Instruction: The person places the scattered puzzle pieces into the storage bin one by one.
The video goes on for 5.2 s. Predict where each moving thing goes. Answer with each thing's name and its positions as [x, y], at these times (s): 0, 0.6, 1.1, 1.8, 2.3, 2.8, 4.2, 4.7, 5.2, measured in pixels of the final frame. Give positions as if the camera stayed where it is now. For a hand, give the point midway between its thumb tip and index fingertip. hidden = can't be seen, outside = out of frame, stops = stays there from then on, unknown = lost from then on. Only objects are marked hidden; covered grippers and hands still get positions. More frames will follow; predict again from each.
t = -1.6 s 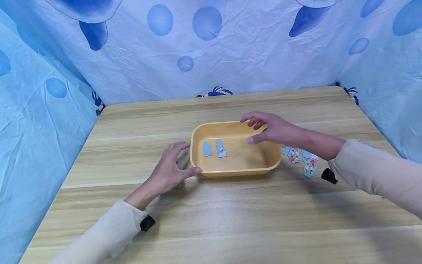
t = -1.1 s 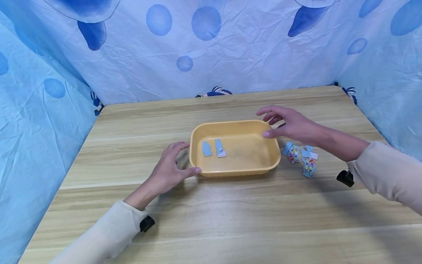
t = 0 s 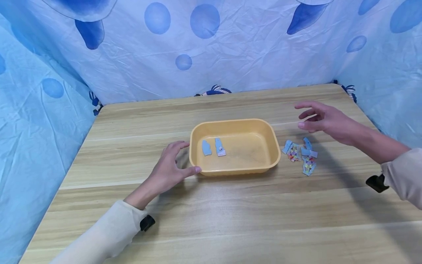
right hand: [295, 115] [311, 122] [316, 134] [307, 147] [302, 151] [302, 152] [304, 143] stops

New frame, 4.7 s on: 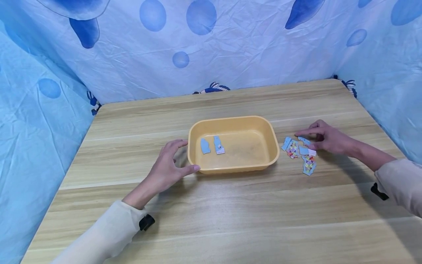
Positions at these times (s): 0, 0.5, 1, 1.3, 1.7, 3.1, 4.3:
small blue puzzle piece with dark mark: [305, 141] [306, 140] [306, 134] [304, 130] [299, 122] [258, 121] [236, 134]
right hand: [302, 140] [302, 139] [302, 131] [301, 128] [296, 120] [255, 120] [231, 135]

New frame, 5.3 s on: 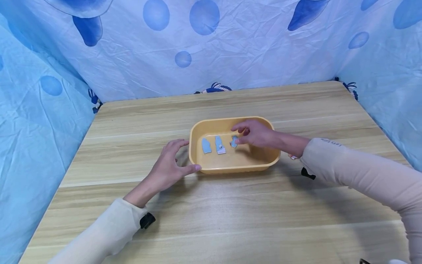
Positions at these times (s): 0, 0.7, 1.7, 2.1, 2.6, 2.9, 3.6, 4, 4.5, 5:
right hand: [230, 136] [237, 128] [260, 117] [272, 119] [291, 123] [301, 127] [313, 142] [312, 148] [308, 151] [308, 151]

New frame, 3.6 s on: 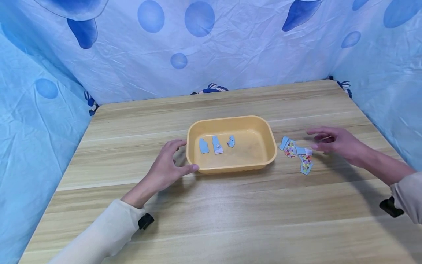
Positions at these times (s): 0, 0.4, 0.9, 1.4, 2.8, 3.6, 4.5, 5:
blue and white puzzle piece: [304, 151] [304, 151] [304, 151] [304, 150] [303, 148] [300, 134] [286, 121] [273, 120]
right hand: [309, 140] [308, 146] [305, 149] [304, 150] [306, 149] [301, 134] [287, 120] [274, 118]

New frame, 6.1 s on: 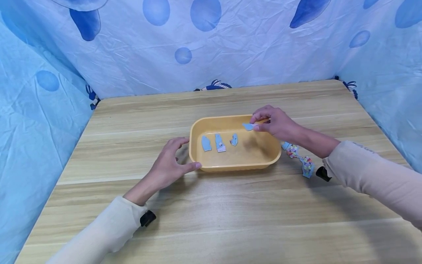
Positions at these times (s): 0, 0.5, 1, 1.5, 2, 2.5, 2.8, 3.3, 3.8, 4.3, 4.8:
blue and white puzzle piece: [250, 127] [245, 135] [246, 139] [247, 144] stops
right hand: [251, 126] [246, 134] [246, 137] [244, 135] [249, 125] [262, 121] [269, 119] [284, 122] [298, 127] [312, 135] [314, 146]

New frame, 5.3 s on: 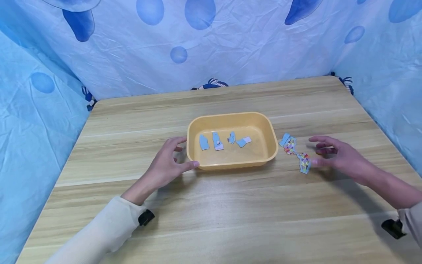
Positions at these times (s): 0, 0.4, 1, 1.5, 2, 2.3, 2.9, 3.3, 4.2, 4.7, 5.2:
large multicolored puzzle piece: [305, 164] [305, 164] [304, 162] [305, 162] [307, 159] [309, 153] [309, 145] [306, 137] [285, 125] [273, 124] [258, 125]
right hand: [309, 151] [304, 157] [302, 163] [302, 164] [303, 160] [306, 154] [307, 143] [304, 136] [282, 124] [269, 124] [254, 124]

